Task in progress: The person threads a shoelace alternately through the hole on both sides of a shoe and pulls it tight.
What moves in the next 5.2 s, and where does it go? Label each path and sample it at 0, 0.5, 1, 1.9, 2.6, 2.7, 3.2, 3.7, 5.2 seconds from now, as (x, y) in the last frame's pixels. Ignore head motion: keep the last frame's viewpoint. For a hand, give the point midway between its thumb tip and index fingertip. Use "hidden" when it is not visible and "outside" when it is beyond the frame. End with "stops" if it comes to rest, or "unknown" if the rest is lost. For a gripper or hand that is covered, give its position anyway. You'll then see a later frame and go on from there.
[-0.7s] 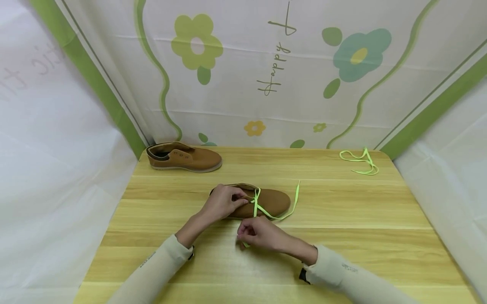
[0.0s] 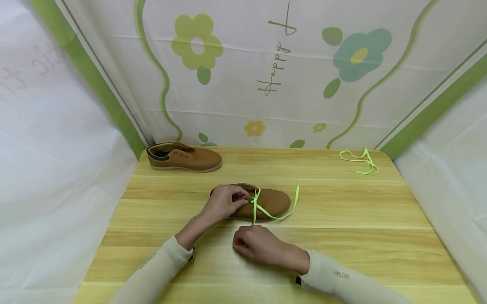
left hand: (248, 202) (246, 191) (246, 186) (247, 188) (246, 191) (245, 191) (245, 192) (245, 192) (247, 188)
right hand: (235, 251) (239, 242) (265, 207) (299, 192) (295, 184) (294, 182) (277, 178) (263, 181) (255, 188)

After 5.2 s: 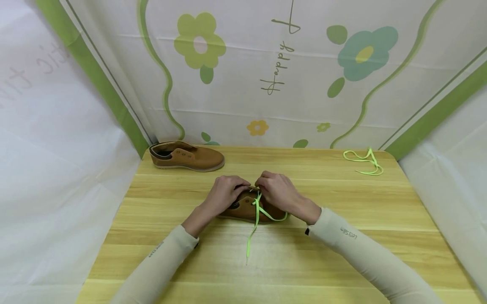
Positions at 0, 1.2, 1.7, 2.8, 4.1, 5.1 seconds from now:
neon green shoelace: (259, 209) (258, 209) (258, 208) (258, 208) (260, 200) (261, 197)
right hand: (258, 188) (255, 188) (252, 191) (258, 187) (284, 175) (308, 168)

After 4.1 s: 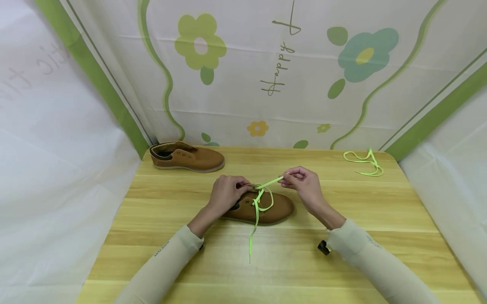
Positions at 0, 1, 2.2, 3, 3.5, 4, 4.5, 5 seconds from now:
left hand: (251, 188) (252, 190) (251, 193) (251, 191) (250, 188) (244, 192) (242, 206) (241, 208)
right hand: (285, 176) (309, 169) (321, 174) (317, 176) (313, 168) (299, 167) (279, 179) (265, 188)

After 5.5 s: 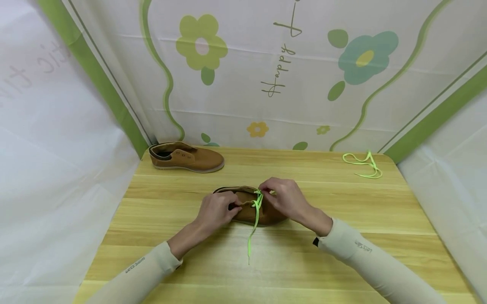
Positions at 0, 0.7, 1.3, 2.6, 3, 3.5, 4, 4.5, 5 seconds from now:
neon green shoelace: (258, 203) (257, 206) (257, 210) (256, 220) (256, 220) (255, 222) (256, 204) stops
right hand: (260, 192) (256, 194) (251, 199) (248, 205) (245, 208) (246, 205) (265, 203) (282, 203) (295, 205)

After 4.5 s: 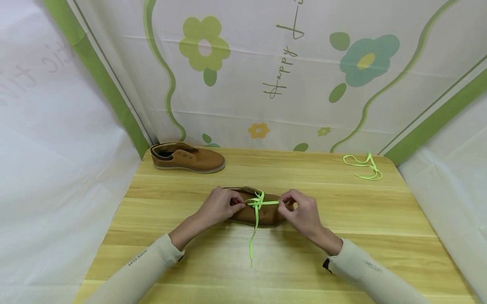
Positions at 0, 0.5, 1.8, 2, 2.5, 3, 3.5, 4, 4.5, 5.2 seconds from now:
left hand: (244, 209) (244, 209) (245, 207) (245, 207) (245, 207) (245, 205) (244, 197) (245, 194) stops
right hand: (283, 204) (296, 206) (316, 209) (316, 208) (314, 206) (301, 204) (273, 209) (249, 221) (238, 232) (236, 242)

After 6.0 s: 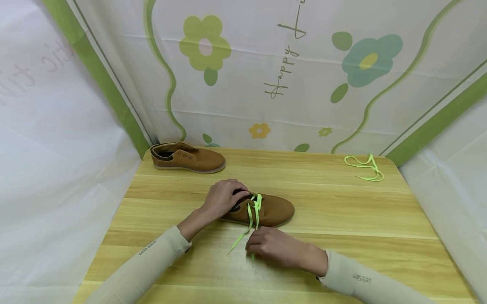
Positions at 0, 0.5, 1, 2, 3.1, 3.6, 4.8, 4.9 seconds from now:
right hand: (250, 256) (252, 253) (251, 249) (256, 221) (257, 202) (255, 202) (253, 194) (252, 193)

